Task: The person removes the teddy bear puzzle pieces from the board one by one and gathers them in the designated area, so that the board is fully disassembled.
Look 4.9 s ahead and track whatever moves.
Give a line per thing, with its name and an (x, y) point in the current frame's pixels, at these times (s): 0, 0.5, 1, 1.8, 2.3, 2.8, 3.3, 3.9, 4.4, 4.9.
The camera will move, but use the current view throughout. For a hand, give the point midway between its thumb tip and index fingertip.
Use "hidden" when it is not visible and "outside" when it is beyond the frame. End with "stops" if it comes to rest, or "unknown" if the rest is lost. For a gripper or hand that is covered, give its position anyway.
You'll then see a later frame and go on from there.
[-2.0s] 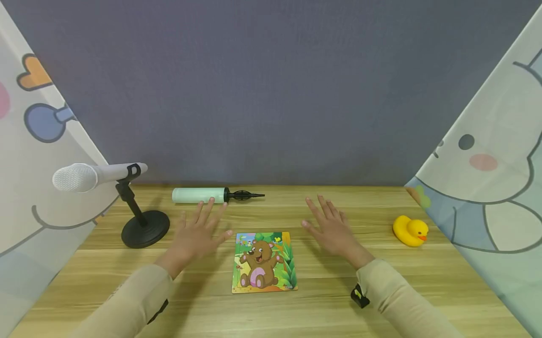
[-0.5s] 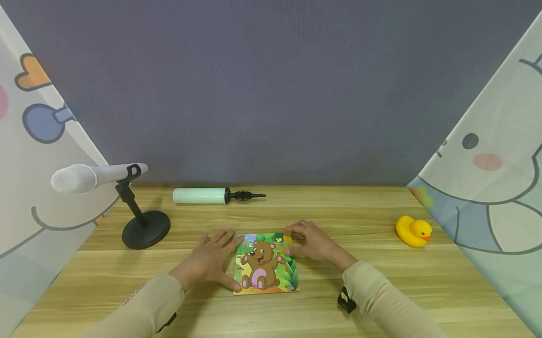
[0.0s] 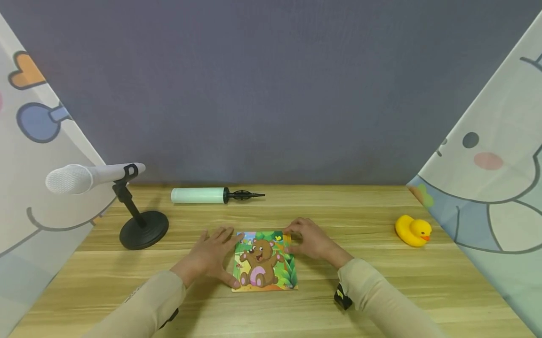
corner puzzle piece with yellow flower: (280, 240) (281, 237) (280, 239) (282, 239) (290, 232) (304, 231) stops
right hand: (282, 247) (282, 244) (282, 245) (284, 246) (294, 238) (309, 235) (311, 235) (311, 234) (295, 247) (284, 262)

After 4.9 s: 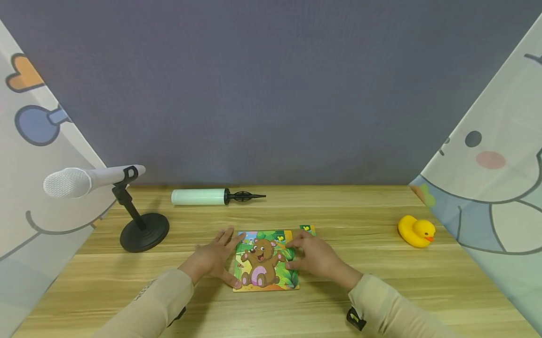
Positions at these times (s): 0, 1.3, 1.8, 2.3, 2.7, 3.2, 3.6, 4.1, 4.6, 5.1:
puzzle piece with bear paw and leaves: (284, 257) (285, 256) (284, 256) (284, 256) (284, 253) (286, 254) (286, 254) (303, 242) (326, 232) (328, 231)
right hand: (286, 263) (287, 265) (289, 265) (289, 268) (285, 262) (287, 261) (287, 262) (306, 248) (331, 237) (335, 237)

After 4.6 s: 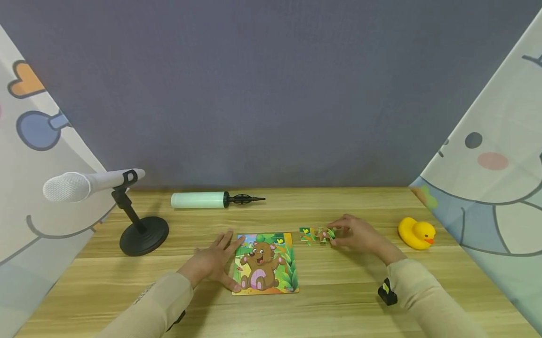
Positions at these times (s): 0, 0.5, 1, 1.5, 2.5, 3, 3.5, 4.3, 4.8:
right hand: (331, 239) (334, 239) (334, 240) (319, 248) (287, 282) (286, 287) (286, 288) (290, 287) (290, 283)

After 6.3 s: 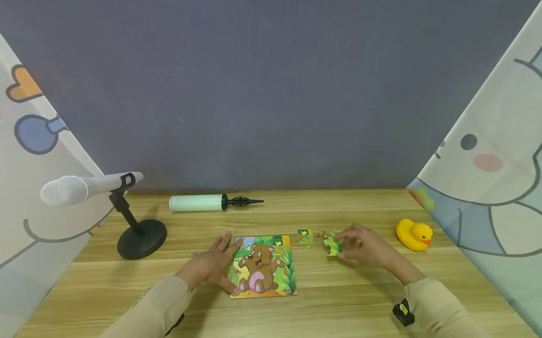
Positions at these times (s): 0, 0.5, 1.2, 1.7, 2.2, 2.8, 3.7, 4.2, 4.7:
corner puzzle piece with green leaves: (333, 246) (343, 238) (348, 237) stops
right hand: (338, 253) (351, 244) (356, 244) (345, 242) (318, 247) (284, 256) (268, 259) (269, 259) (267, 255)

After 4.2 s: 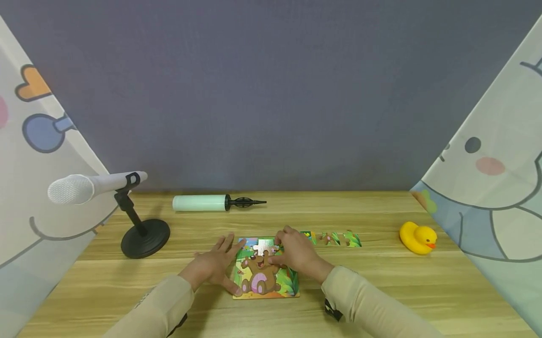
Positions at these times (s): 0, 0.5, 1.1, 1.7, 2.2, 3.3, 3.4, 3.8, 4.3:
puzzle piece with top of bear's head: (265, 247) (266, 248) (268, 248) (284, 248) (307, 253) (314, 263) (314, 263) (317, 260) (317, 260)
right hand: (271, 260) (269, 256) (269, 255) (286, 252) (312, 259) (318, 269) (316, 268) (300, 263) (275, 266)

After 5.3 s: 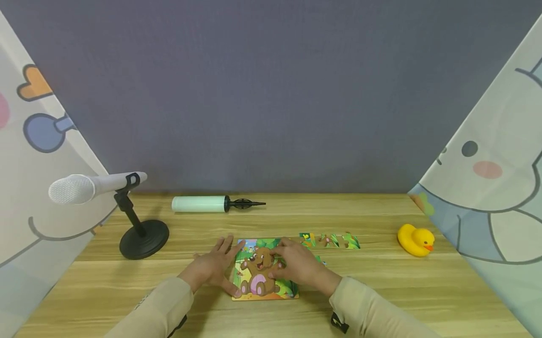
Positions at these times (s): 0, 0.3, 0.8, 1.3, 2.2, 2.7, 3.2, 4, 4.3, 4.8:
brown puzzle piece with bear's mouth and chest: (265, 266) (265, 265) (265, 266) (265, 263) (285, 260) (308, 252) (334, 257) (338, 262) (339, 263) hidden
right hand: (268, 273) (268, 275) (268, 274) (268, 273) (285, 266) (311, 262) (340, 266) (345, 271) (341, 267) (316, 264)

